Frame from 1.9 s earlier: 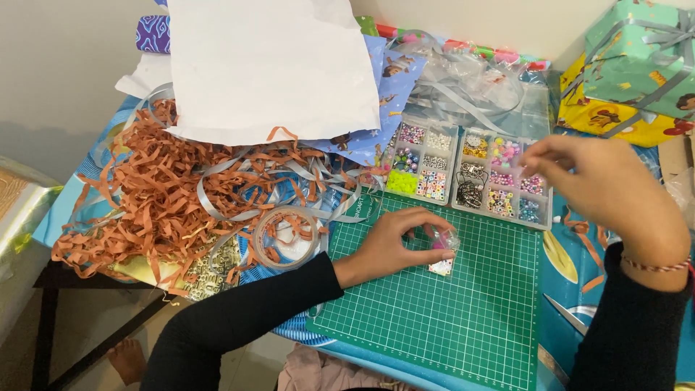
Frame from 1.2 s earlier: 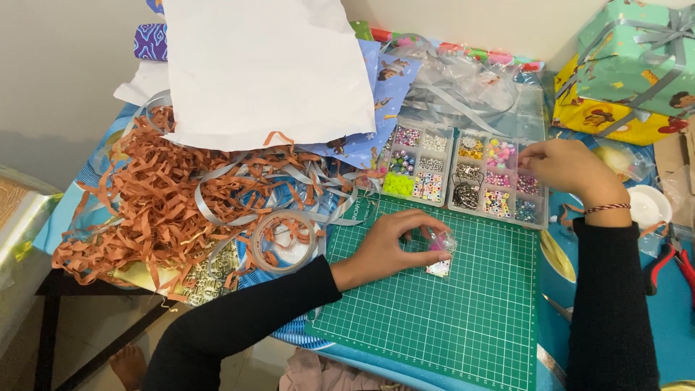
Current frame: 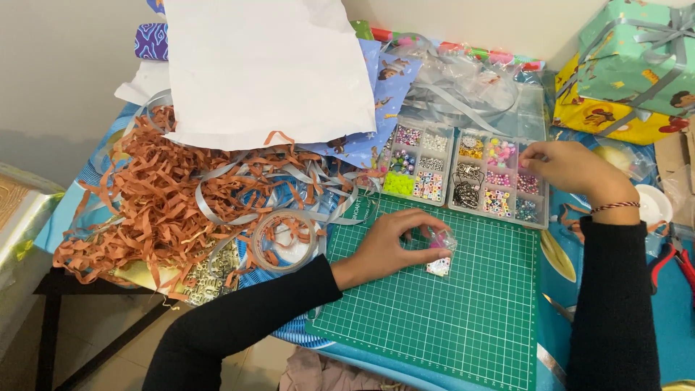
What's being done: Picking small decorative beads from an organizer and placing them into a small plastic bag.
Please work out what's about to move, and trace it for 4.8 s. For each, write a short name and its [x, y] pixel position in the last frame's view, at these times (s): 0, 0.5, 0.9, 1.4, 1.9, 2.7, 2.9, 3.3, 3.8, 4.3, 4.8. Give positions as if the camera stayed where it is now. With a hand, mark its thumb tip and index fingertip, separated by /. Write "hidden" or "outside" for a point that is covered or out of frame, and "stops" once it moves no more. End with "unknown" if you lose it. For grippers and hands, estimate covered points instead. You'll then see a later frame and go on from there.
right hand: [525, 162]/[522, 171] [521, 161]/[522, 175] [522, 159]/[525, 174] [535, 150]/[531, 161] [542, 149]/[534, 160] [452, 236]/[445, 228] [483, 210]/[482, 204] [547, 150]/[529, 154] [553, 167]/[517, 167] [533, 156]/[520, 172] [525, 165]/[525, 172]

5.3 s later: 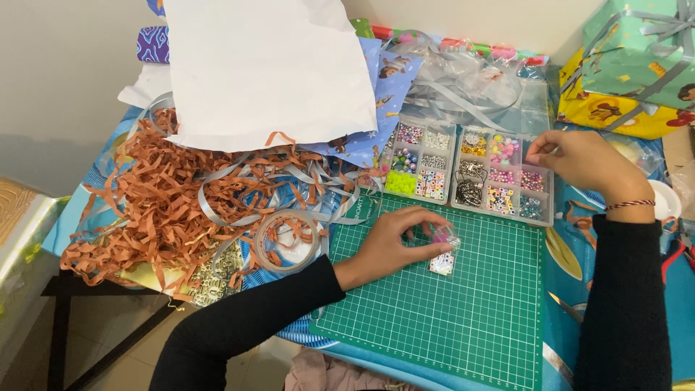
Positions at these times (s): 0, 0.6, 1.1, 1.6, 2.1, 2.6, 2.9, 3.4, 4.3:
right hand: [531, 156]/[530, 165] [538, 144]/[536, 149] [544, 142]/[550, 149] [463, 233]/[463, 244] [503, 152]/[503, 156] [551, 155]/[529, 160] [550, 159]/[525, 166] [524, 159]/[524, 166] [526, 157]/[526, 167]

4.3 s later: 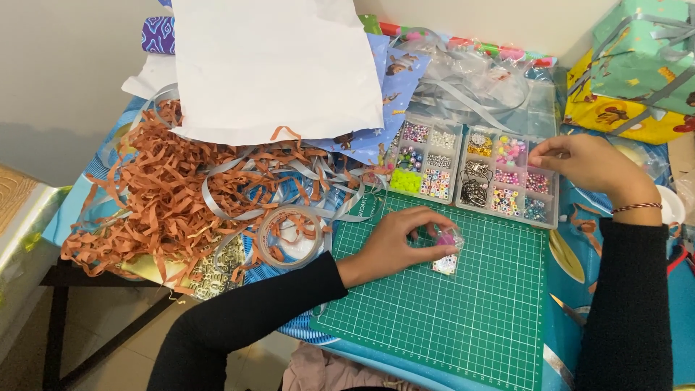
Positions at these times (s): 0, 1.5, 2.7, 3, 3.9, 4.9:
left hand: [450, 253]/[455, 230] [450, 253]/[453, 233] [451, 254]/[454, 233] [450, 253]/[448, 230] [455, 267]/[460, 235] [439, 235]/[449, 196]
right hand: [531, 159]/[531, 169] [511, 186]/[505, 186] [552, 190]/[551, 191] outside/[539, 373] [523, 329]/[543, 293] [463, 245]/[463, 237]

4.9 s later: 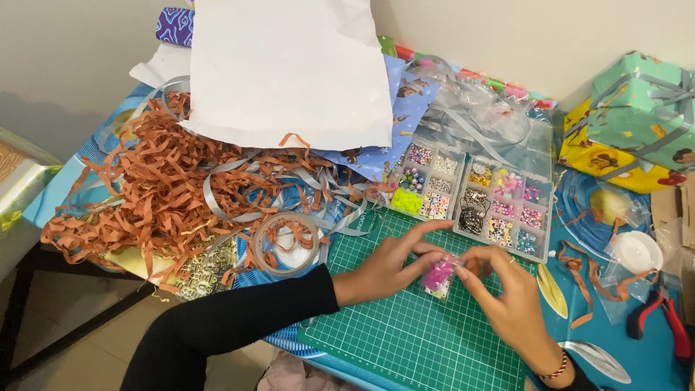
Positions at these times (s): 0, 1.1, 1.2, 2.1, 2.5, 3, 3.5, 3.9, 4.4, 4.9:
small clear plastic bag of pink beads: [440, 273] [442, 286] [441, 285] [444, 283] [447, 286] [456, 294] [450, 278] [447, 272] [446, 271] [445, 279]
left hand: [440, 259]/[451, 222] [446, 273]/[448, 274] [445, 272]/[445, 274] [449, 284]/[450, 279] [448, 287]/[453, 280] [447, 294]/[458, 261] [446, 299]/[464, 256] [445, 285]/[457, 259] [446, 289]/[459, 257] [446, 301]/[460, 270]
right hand: [460, 271]/[460, 263] [464, 277]/[455, 280] [461, 280]/[453, 282] [476, 280]/[477, 252] [469, 281]/[457, 281] [468, 280]/[456, 278] [468, 273]/[464, 256] [474, 281]/[467, 276] [472, 280]/[462, 277] [451, 299]/[454, 288]

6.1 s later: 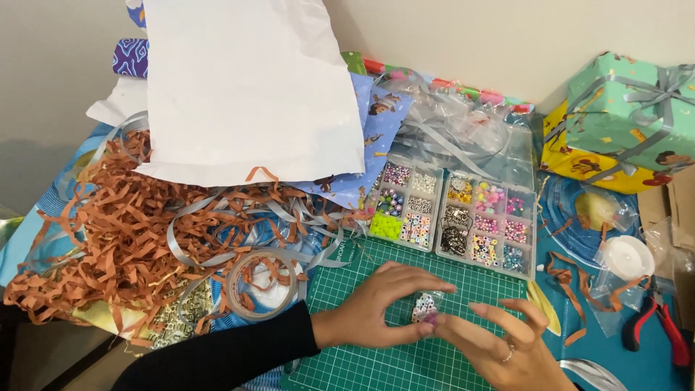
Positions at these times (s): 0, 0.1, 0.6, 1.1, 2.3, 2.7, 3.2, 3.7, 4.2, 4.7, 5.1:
small clear plastic bag of pink beads: [430, 319] [432, 319] [425, 323] [427, 317] [450, 284] [449, 279] [450, 277] [449, 289] stops
left hand: [431, 332]/[449, 292] [429, 346]/[451, 298] [428, 349]/[443, 310] [430, 341]/[440, 309] [459, 306]/[463, 270] [458, 299]/[461, 268] [457, 299]/[459, 267] [457, 305]/[461, 280] stops
right hand: [443, 341]/[435, 325] [443, 342]/[440, 326] [440, 337]/[438, 329] [551, 217]/[546, 218] [497, 261]/[488, 269] [464, 283]/[454, 281] [470, 264]/[467, 264] [541, 209]/[519, 201] [527, 208]/[505, 203] [523, 209]/[505, 213] [518, 212]/[509, 212]

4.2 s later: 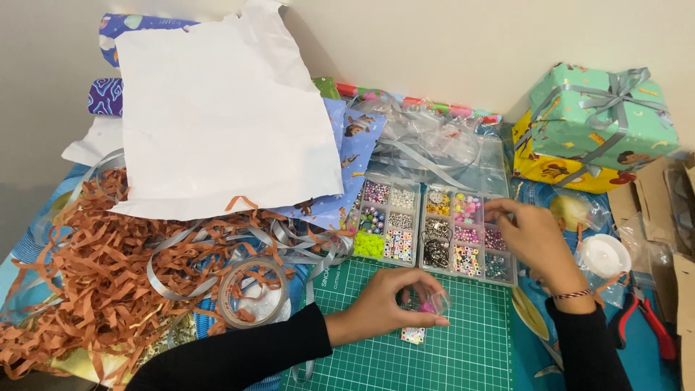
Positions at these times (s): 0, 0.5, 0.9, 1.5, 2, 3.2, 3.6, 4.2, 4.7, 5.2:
right hand: [501, 216]/[480, 212] [497, 217]/[482, 221] [493, 220]/[485, 221] [442, 300]/[433, 292] [510, 225]/[491, 221] [501, 221]/[481, 218] [502, 219]/[483, 217] [504, 209]/[500, 208] [508, 213]/[497, 215] [499, 212]/[494, 204]

